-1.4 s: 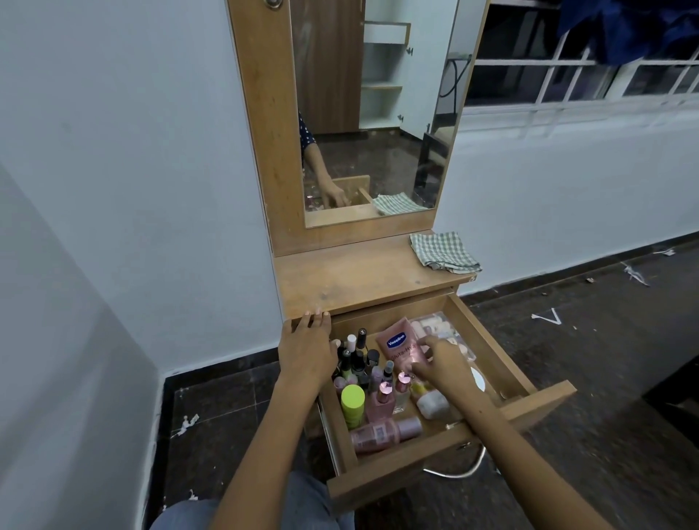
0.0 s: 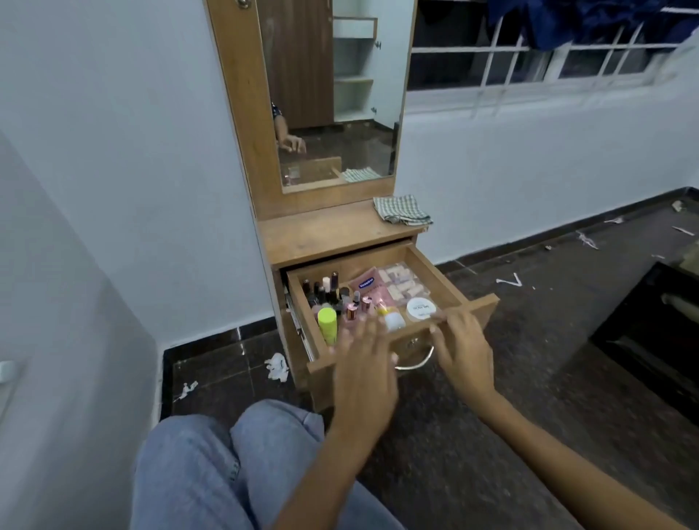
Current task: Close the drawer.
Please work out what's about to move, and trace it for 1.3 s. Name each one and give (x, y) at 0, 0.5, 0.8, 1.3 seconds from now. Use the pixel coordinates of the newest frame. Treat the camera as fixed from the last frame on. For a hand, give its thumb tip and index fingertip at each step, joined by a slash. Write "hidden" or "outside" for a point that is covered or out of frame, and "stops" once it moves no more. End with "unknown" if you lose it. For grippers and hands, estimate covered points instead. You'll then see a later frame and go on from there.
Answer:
wooden drawer with metal handle: (382, 314) (384, 319) (384, 315) (370, 293)
left hand: (392, 351)/(384, 318) (394, 432)/(376, 374) (391, 433)/(372, 368) (365, 374)/(344, 319)
right hand: (435, 328)/(434, 317) (397, 377)/(404, 342) (390, 374)/(401, 339) (366, 330)/(374, 301)

